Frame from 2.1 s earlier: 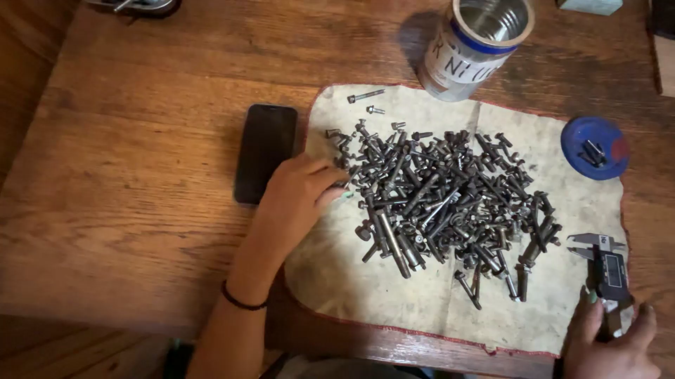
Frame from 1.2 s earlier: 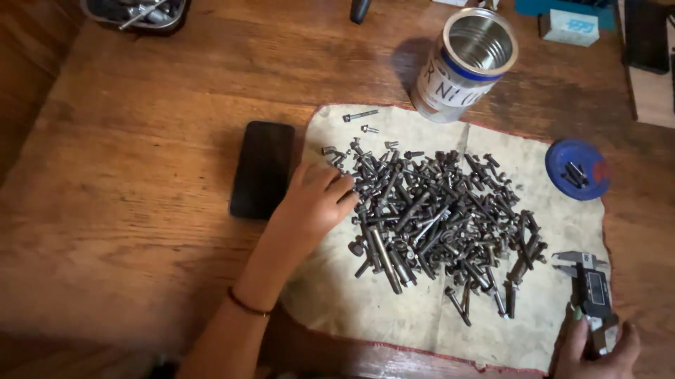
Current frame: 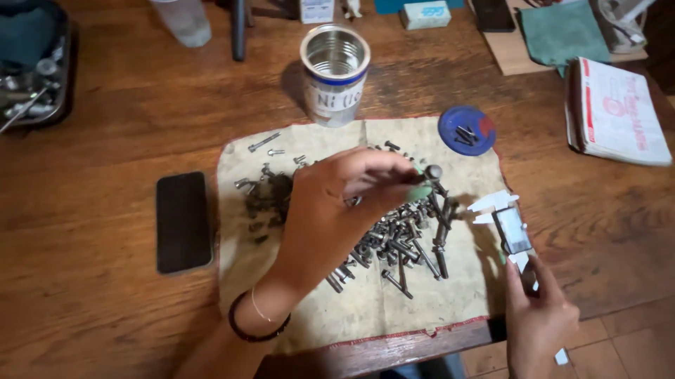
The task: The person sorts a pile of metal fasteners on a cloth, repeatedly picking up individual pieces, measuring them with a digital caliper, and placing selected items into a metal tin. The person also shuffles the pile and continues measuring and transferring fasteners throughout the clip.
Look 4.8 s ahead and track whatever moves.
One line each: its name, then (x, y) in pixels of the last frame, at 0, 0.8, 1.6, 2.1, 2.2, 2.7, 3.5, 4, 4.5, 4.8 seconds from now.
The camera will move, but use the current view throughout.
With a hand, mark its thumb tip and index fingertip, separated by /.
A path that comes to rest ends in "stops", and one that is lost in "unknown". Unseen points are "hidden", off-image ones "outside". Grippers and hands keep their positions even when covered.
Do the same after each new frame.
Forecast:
digital caliper: (512, 231) (576, 226) (563, 218) (570, 218) (570, 218) (567, 215) (564, 216) stops
dark flange bolt: (426, 176) (459, 210) stops
left hand: (420, 191)/(416, 173) (435, 215)/(446, 200) (431, 215)/(445, 200) (432, 216)/(448, 202) (432, 215)/(448, 202) (435, 219)/(448, 204) (434, 221)/(448, 205) stops
right hand: (512, 263)/(534, 256) (552, 261)/(587, 246) (543, 256)/(576, 238) (545, 256)/(584, 240) (547, 258)/(577, 243) (542, 250)/(555, 269) (543, 248)/(565, 251) (542, 254)/(565, 252) (537, 250)/(563, 248) (536, 251)/(554, 262)

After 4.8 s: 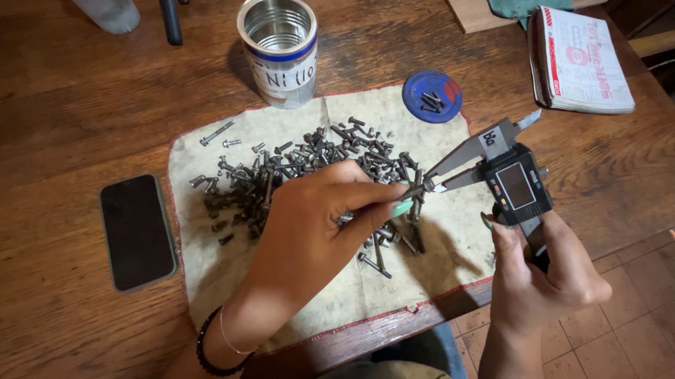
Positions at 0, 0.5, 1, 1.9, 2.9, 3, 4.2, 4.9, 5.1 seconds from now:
digital caliper: (516, 186) (524, 183) (633, 206) (505, 204) (474, 200) stops
dark flange bolt: (417, 189) (413, 188) (435, 100) hidden hidden hidden hidden hidden hidden
left hand: (396, 206)/(407, 189) (394, 202)/(403, 189) (424, 102)/(428, 99) (187, 194)/(200, 154) (239, 238)/(247, 224) (242, 237)/(249, 225) (227, 219)/(228, 215) (231, 220)/(233, 200) (237, 224)/(238, 200)
right hand: (504, 217)/(524, 226) (508, 215)/(538, 210) (597, 234)/(605, 256) (507, 233)/(530, 224) unknown

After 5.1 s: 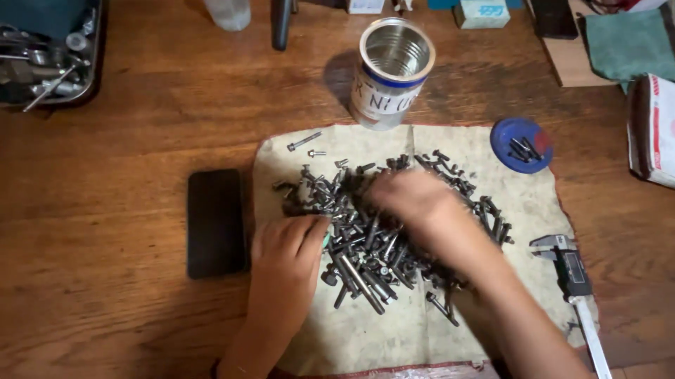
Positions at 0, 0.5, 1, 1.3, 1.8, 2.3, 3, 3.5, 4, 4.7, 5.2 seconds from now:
long steel flange bolt: hidden (326, 258) (315, 286) stops
short dark bolt: hidden hidden (343, 176) (330, 212) (305, 284) stops
short dark bolt: hidden hidden hidden hidden (398, 158) (402, 154) (313, 258) (304, 269) (297, 280) stops
short dark bolt: hidden hidden hidden hidden hidden hidden hidden (360, 185) (376, 151) (299, 235) (295, 255)
left hand: (319, 243)/(327, 219) (327, 271)/(327, 244) (302, 267)/(289, 261) (272, 256)/(268, 226) (290, 251)/(289, 233) (291, 251)/(290, 232) (320, 268)/(320, 252) (307, 276)/(304, 263) (299, 249)/(296, 240) (301, 255)/(294, 244) (295, 270)/(292, 248)
right hand: (386, 210)/(375, 199) (356, 217)/(345, 199) (353, 204)/(335, 187) (309, 255)/(318, 256) (406, 170)/(392, 153) (413, 149)/(409, 154) (371, 191)/(363, 188) (362, 196)/(370, 193) (379, 159)/(374, 147) (323, 249)/(308, 231) (438, 162)/(429, 154)

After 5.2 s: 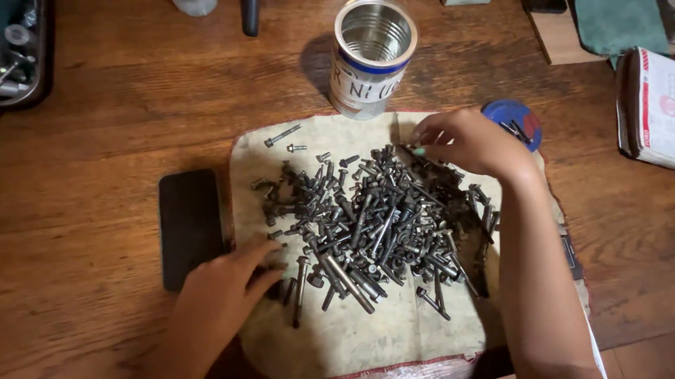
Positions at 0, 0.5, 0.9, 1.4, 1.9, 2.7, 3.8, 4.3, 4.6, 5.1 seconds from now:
short dark bolt: (277, 262) (273, 284) (273, 284) hidden hidden hidden hidden hidden hidden hidden
small dark bolt: hidden (386, 158) (363, 173) (305, 247) (293, 249) (289, 240) hidden hidden hidden hidden
left hand: (280, 275)/(276, 251) (275, 254)/(272, 234) (283, 254)/(281, 222) (303, 267)/(298, 247) (287, 256)/(279, 237) (280, 249)/(277, 238) (289, 252)/(284, 247) (291, 252)/(290, 237) (288, 250)/(294, 228) (283, 250)/(290, 229)
right hand: (424, 152)/(416, 144) (394, 160)/(392, 154) (377, 179)/(365, 166) (316, 235)/(303, 229) (302, 239)/(313, 252) (331, 195)/(327, 221) (366, 177)/(342, 183) (356, 185)/(309, 179) (354, 174)/(323, 170) (342, 185)/(310, 195)

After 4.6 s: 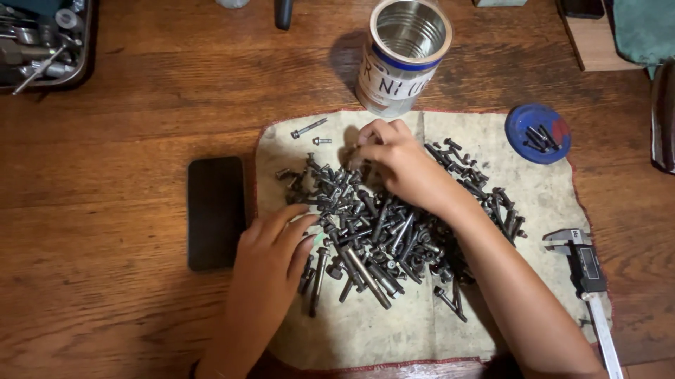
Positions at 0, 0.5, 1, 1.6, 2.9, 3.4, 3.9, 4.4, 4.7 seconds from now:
long thick steel bolt: (367, 278) (367, 278) (367, 278) (367, 278) (363, 285) (351, 289) (302, 285) hidden hidden
left hand: (311, 239)/(317, 218) (306, 238)/(313, 218) (304, 238)/(311, 217) (302, 238)/(309, 217) (352, 288)/(351, 259) (333, 285)/(335, 270) (304, 243)/(304, 217) (320, 253)/(322, 232) (322, 255)/(319, 237)
right hand: (378, 169)/(348, 163) (365, 179)/(333, 187) (369, 180)/(333, 176) (373, 170)/(340, 148) (392, 229)/(382, 218) (391, 219)/(354, 233) (382, 253)/(353, 255) (373, 245)/(348, 238) (368, 228)/(346, 219)

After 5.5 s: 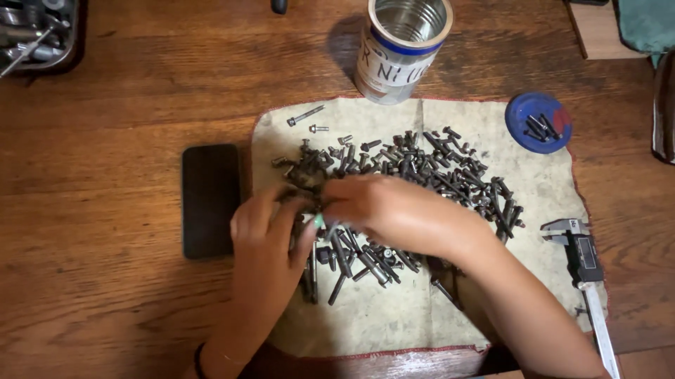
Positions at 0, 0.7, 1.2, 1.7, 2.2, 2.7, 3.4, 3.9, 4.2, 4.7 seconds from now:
digital caliper: (583, 258) (583, 258) (583, 258) (583, 258) (583, 258) (583, 258) (583, 258) (583, 258) (583, 258) (570, 253)
shiny hex bolt: hidden hidden (407, 287) (385, 310) (393, 286) (356, 295) stops
small steel bolt: hidden hidden hidden hidden hidden (371, 259) (347, 238) (354, 267) (343, 260) (364, 250)
left hand: (311, 222)/(303, 206) (328, 258)/(339, 237) (331, 243)/(317, 244) (326, 246)/(333, 235) (336, 241)/(339, 230) (321, 227)/(315, 224) (345, 252)/(339, 228) (350, 264)/(339, 268) (333, 265)/(339, 259) (360, 257)/(362, 240)
right hand: (342, 215)/(329, 222) (376, 274)/(369, 265) (424, 309)/(417, 292) (389, 336)/(390, 320) (393, 316)/(398, 300) (370, 278)/(372, 258) (359, 259)/(358, 250) (350, 270)/(345, 253) (425, 287)/(438, 258) (568, 306)/(601, 310)

